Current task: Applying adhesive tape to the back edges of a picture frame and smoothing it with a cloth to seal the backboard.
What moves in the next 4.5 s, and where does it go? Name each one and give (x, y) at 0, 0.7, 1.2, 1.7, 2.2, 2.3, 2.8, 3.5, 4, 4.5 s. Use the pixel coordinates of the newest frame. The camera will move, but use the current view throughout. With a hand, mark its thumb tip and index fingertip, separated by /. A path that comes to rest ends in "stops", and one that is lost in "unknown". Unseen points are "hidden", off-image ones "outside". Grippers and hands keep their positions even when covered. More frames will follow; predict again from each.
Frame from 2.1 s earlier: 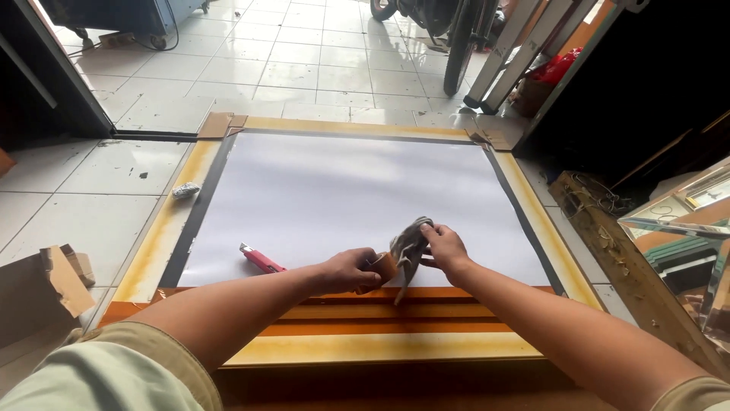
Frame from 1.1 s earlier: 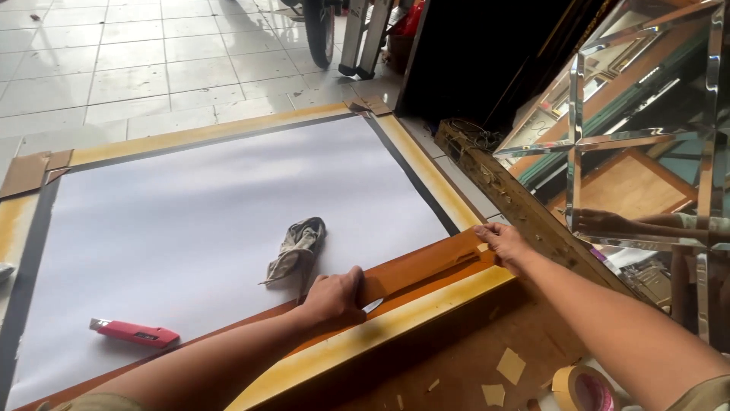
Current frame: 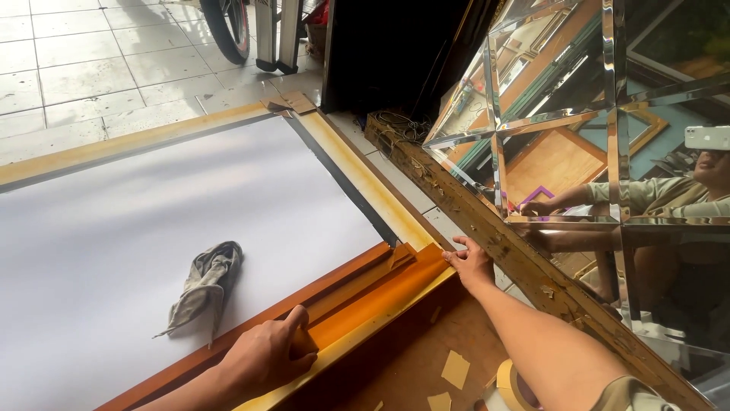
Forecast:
brown packing tape roll: (299, 342) (302, 340) (298, 342) outside outside outside outside outside outside outside
grey cloth rag: (206, 287) (206, 287) (206, 287) (206, 287) (169, 320) (136, 336) outside outside outside (229, 397)
left hand: (308, 356)/(297, 334) (309, 353)/(299, 332) (305, 360)/(295, 333) outside outside outside outside outside outside outside
right hand: (442, 252)/(452, 241) (444, 254)/(456, 240) (439, 241)/(453, 263) (318, 231)/(330, 245) (168, 304)/(160, 289) (128, 309)/(123, 297) outside outside outside (280, 400)/(226, 394)

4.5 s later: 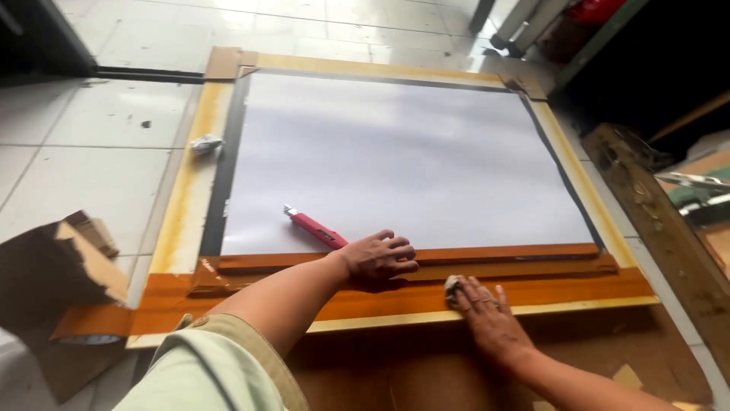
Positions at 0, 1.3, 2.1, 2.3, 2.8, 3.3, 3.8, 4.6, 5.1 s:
grey cloth rag: (456, 292) (569, 288) (623, 282) (628, 278) (472, 293) (395, 296) (336, 296) (238, 288) (263, 301)
left hand: (408, 283)/(410, 269) (533, 336)/(561, 305) (523, 334)/(579, 304) (480, 334)/(527, 300) (414, 307)/(447, 272) (442, 264)/(460, 228) (338, 239)/(342, 197) (208, 217)/(190, 208) (234, 238)/(202, 223)
right hand: (485, 316)/(453, 289) (582, 314)/(574, 282) (640, 311)/(631, 279) (630, 308)/(635, 275) (462, 340)/(470, 282) (376, 347)/(380, 289) (314, 350)/(298, 301) (178, 326)/(155, 300) (211, 354)/(210, 307)

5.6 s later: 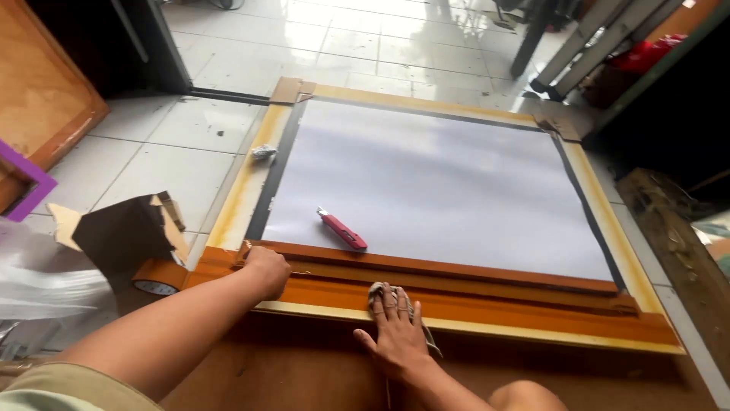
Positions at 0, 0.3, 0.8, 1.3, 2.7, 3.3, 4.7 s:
brown packing tape roll: (160, 277) (160, 277) hidden hidden hidden (176, 282) (170, 284)
grey cloth rag: (388, 303) (517, 313) (649, 329) (580, 321) (253, 303) (298, 329) (298, 329)
red utility knife: (342, 231) (342, 231) (342, 231) (342, 231) (342, 231) (316, 224) (177, 314)
left hand: (278, 282)/(277, 278) (383, 350)/(406, 317) (413, 342)/(439, 311) (384, 330)/(421, 318) (173, 293)/(177, 282) (178, 290)/(190, 260) (143, 281)/(173, 267)
right hand: (355, 330)/(376, 292) (488, 308)/(520, 308) (630, 317)/(655, 317) (547, 319)/(584, 309) (205, 355)/(213, 317) (311, 235)/(321, 228) (183, 290)/(180, 305)

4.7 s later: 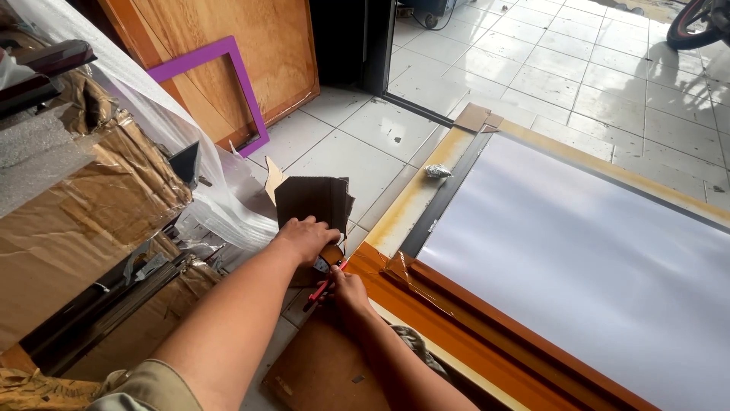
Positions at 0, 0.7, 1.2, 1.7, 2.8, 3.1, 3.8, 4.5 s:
brown packing tape roll: (327, 258) (329, 260) (330, 239) (481, 287) (529, 290) stops
red utility knife: (324, 287) (317, 303) (360, 327) (496, 373) (635, 358) (611, 356) stops
yellow tape roll with pink core: outside outside outside outside outside outside outside (642, 405)
left hand: (310, 246)/(335, 244) (307, 250)/(334, 241) (301, 238)/(327, 223) (476, 293)/(473, 286) (648, 386)/(637, 375) outside outside outside/(623, 383)
right hand: (335, 268)/(325, 279) (326, 281)/(310, 299) (369, 312)/(349, 317) (504, 365)/(498, 359) outside outside outside (637, 406)/(660, 399)

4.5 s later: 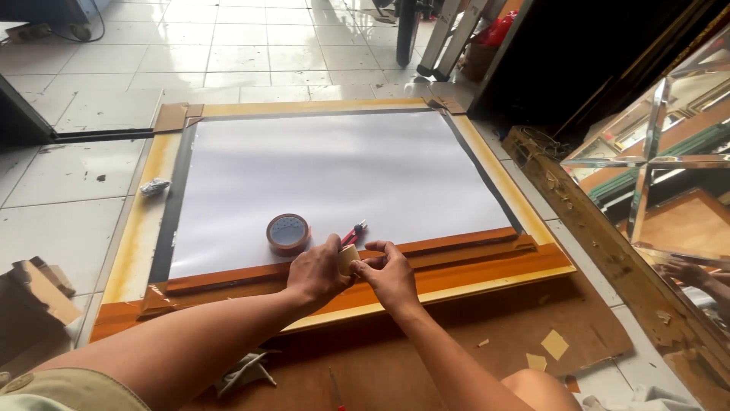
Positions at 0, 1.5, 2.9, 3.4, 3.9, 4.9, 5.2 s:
yellow tape roll with pink core: (348, 261) (510, 261) (515, 252) (515, 253) (497, 257) (360, 292) (361, 294)
left hand: (358, 269)/(340, 256) (492, 292)/(477, 289) (484, 278)/(482, 282) (483, 277)/(482, 282) (458, 274)/(477, 270) (353, 304)/(370, 292) (348, 306)/(370, 295)
right hand: (350, 264)/(367, 248) (569, 259)/(570, 264) (571, 260)/(570, 269) (568, 261)/(576, 265) (603, 276)/(589, 271) (428, 302)/(432, 274) (425, 308)/(429, 276)

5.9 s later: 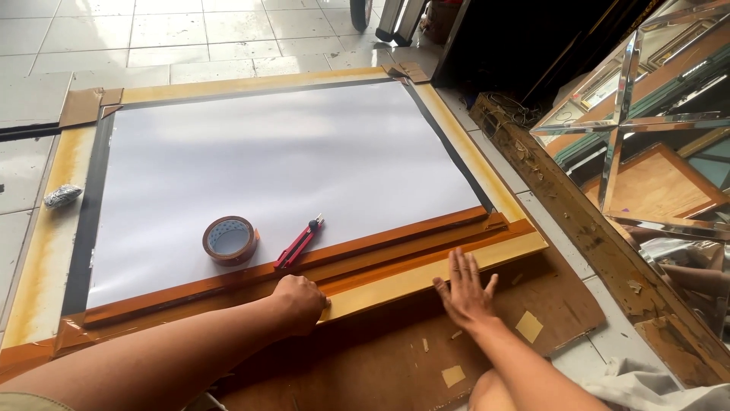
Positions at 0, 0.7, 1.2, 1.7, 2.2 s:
yellow tape roll with pink core: (317, 307) (313, 308) (274, 299) (118, 374) (142, 372)
left hand: (307, 320)/(324, 308) (302, 309)/(315, 305) (280, 317)/(286, 274) (171, 357)/(145, 332) (188, 357)/(150, 323)
right hand: (434, 277)/(453, 248) (393, 298)/(425, 260) (357, 330)/(381, 276) (331, 339)/(346, 284) (322, 347)/(334, 291)

